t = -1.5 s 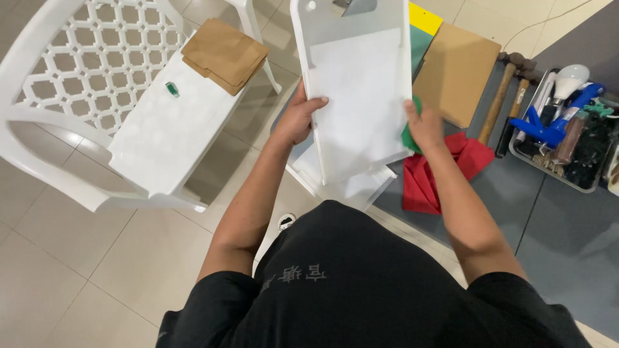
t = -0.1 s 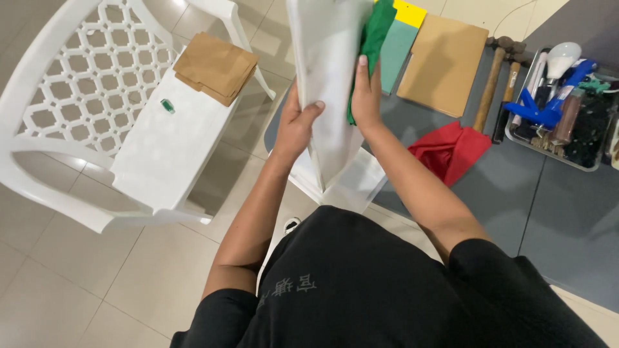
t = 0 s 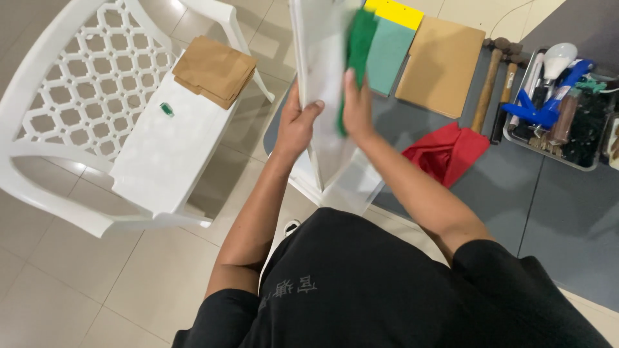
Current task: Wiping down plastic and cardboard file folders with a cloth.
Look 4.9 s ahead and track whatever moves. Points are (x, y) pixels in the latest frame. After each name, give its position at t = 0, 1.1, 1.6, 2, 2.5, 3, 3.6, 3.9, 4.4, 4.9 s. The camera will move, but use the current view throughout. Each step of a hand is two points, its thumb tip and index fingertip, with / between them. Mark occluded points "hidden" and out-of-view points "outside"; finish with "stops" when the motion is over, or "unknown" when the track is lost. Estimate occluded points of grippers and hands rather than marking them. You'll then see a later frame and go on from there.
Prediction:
white plastic file holder: (324, 82) (290, 36) (320, 58) (342, 81) (346, 84) (370, 49) (372, 52) (374, 50) (368, 42) (368, 42)
white plastic file holder: (348, 184) (348, 184) (348, 184) (348, 184) (348, 184) (348, 184) (348, 184) (348, 184) (348, 184) (322, 143)
green cloth: (359, 50) (307, 90) (384, 72) (383, 118) (369, 134) (386, 100) (383, 100) (384, 98) (375, 105) (340, 149)
left hand: (316, 105)/(305, 70) (294, 92)/(285, 68) (304, 110)/(296, 86) (306, 133)/(300, 116) (305, 116)/(305, 104) (332, 80)/(330, 68) (337, 74)/(330, 59) (337, 74)/(331, 61) (328, 103)/(322, 81) (303, 167)/(305, 171)
right hand: (343, 83)/(353, 62) (311, 116)/(317, 86) (378, 75)/(381, 69) (381, 123)/(385, 125) (363, 133)/(371, 138) (383, 103)/(390, 100) (381, 102)/(387, 104) (381, 101)/(388, 104) (375, 110)/(383, 105) (345, 166)/(340, 150)

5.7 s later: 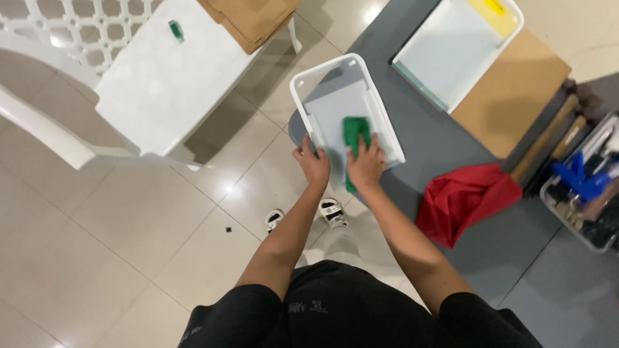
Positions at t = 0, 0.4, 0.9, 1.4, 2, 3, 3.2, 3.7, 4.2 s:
white plastic file holder: (345, 121) (339, 111) (338, 111) (340, 113) (335, 109) (344, 138) (351, 127) (436, 130) (384, 172)
green cloth: (356, 138) (340, 94) (348, 138) (299, 80) (331, 61) (358, 164) (391, 127) (539, 99) (429, 110)
left hand: (322, 148)/(305, 132) (324, 145)/(315, 129) (320, 146)/(305, 131) (320, 147)/(308, 132) (314, 145)/(303, 132) (341, 157)/(338, 157) (329, 134)/(319, 128) (315, 116)/(328, 80) (381, 159)/(394, 118)
right hand: (350, 149)/(362, 136) (343, 114)/(341, 94) (354, 158)/(347, 139) (304, 96)/(298, 80) (330, 83)/(331, 62) (381, 191)/(364, 172) (403, 147)/(407, 142) (546, 75)/(529, 72) (418, 145)/(440, 99)

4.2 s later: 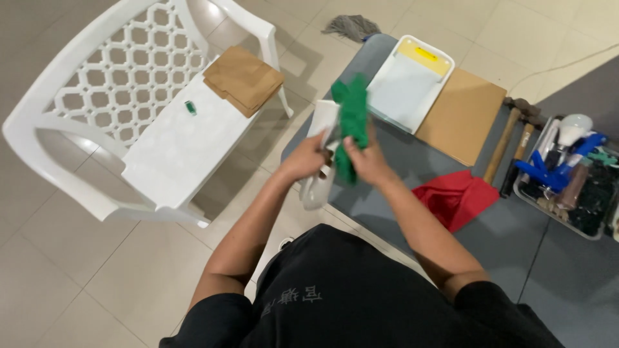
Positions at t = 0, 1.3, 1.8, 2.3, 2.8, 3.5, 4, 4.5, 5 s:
white plastic file holder: (322, 155) (367, 152) (335, 170) (361, 146) (363, 146) (365, 178) (331, 173) (325, 169) (325, 173)
green cloth: (351, 116) (411, 89) (348, 110) (392, 78) (372, 107) (362, 102) (369, 121) (360, 132) (336, 151)
left hand: (328, 155)/(335, 129) (314, 195)/(317, 170) (346, 143)/(345, 136) (348, 144)/(348, 135) (356, 151)/(361, 139) (362, 159)/(363, 142) (299, 169)/(294, 161) (291, 172)/(287, 162) (289, 178)/(286, 168)
right hand: (347, 138)/(359, 110) (412, 81)/(425, 82) (346, 118)/(361, 104) (399, 85)/(419, 67) (403, 108)/(394, 103) (391, 87)/(380, 95) (383, 110)/(387, 109) (344, 143)/(357, 130) (326, 166)/(337, 152)

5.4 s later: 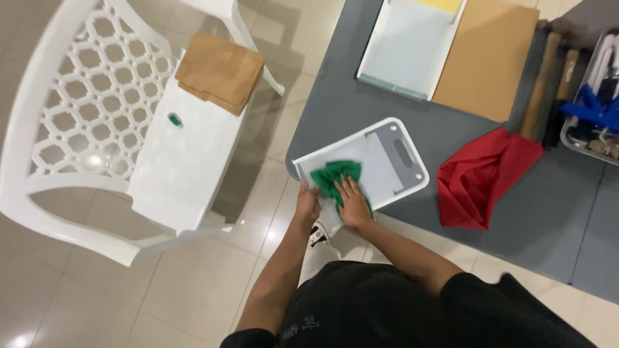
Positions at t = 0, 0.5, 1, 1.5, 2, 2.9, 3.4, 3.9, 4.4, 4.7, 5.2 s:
white plastic file holder: (361, 174) (368, 176) (369, 142) (370, 147) (372, 162) (392, 129) (400, 132) (404, 88) (413, 54) stops
green cloth: (338, 179) (493, 183) (354, 152) (399, 117) (387, 132) (428, 155) (442, 164) (422, 162) (422, 126) stops
left hand: (319, 187)/(313, 172) (321, 186)/(345, 186) (329, 168)/(322, 174) (329, 175)/(328, 178) (326, 188)/(324, 193) (358, 184)/(351, 167) (341, 161)/(337, 148) (347, 125)/(342, 108) (352, 96)/(347, 79) (354, 98)/(353, 80) (354, 97)/(353, 81)
right hand: (339, 204)/(338, 180) (487, 185)/(490, 175) (362, 175)/(359, 154) (379, 130)/(398, 116) (379, 154)/(387, 134) (406, 162)/(429, 152) (433, 168)/(440, 158) (411, 162)/(417, 157) (412, 123)/(422, 128) (414, 123)/(426, 127) (414, 126)/(421, 131)

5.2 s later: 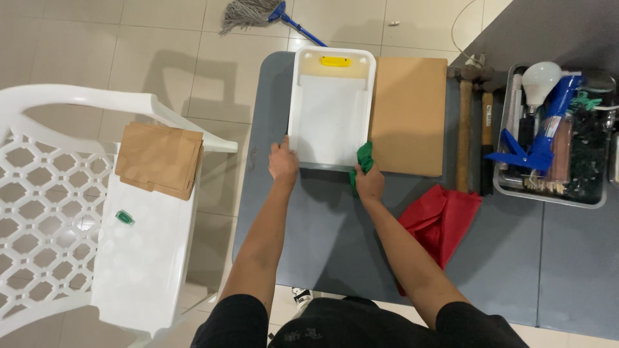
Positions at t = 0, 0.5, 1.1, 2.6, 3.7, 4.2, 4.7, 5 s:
white plastic file holder: (332, 109) (342, 102) stops
green cloth: (363, 162) (367, 170) (362, 201) (387, 194) (445, 193) stops
left hand: (293, 153)/(287, 137) (288, 158)/(277, 142) (295, 225)/(280, 207) (367, 254)/(356, 232) (343, 237)/(322, 224) (281, 245)/(257, 236) (201, 226)/(178, 216) (177, 212)/(155, 201)
right hand: (356, 165)/(365, 165) (372, 173)/(378, 170) (369, 211)/(375, 205) (401, 216)/(407, 203) (358, 228)/(361, 192) (289, 241)/(282, 208) (205, 223)/(201, 190) (178, 215)/(176, 180)

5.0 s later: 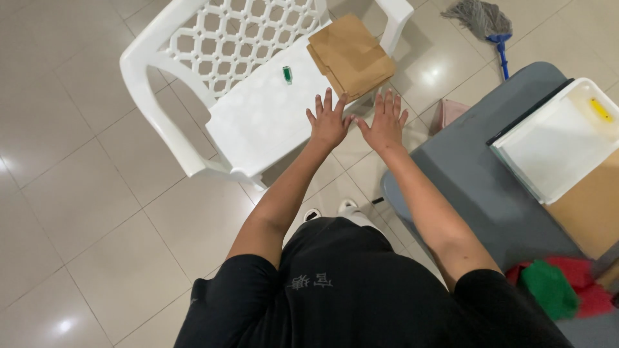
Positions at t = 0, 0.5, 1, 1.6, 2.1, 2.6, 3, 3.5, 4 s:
stack of brown cardboard folders: (351, 58) (351, 58) (351, 58) (333, 65) (328, 64) (329, 76) (338, 98) (342, 60) (332, 80)
left hand: (352, 117)/(344, 93) (343, 66)/(340, 41) (336, 33)/(330, 10) (328, 67)/(316, 51) (327, 62)/(309, 50) (320, 76)/(305, 84) (321, 90)/(302, 95) (314, 60)/(311, 55) (312, 62)/(305, 47)
right hand: (354, 120)/(381, 92) (351, 66)/(373, 41) (353, 44)/(371, 21) (350, 62)/(370, 43) (349, 67)/(365, 51) (352, 84)/(364, 74) (352, 107)/(351, 102) (352, 86)/(351, 79) (348, 66)/(355, 55)

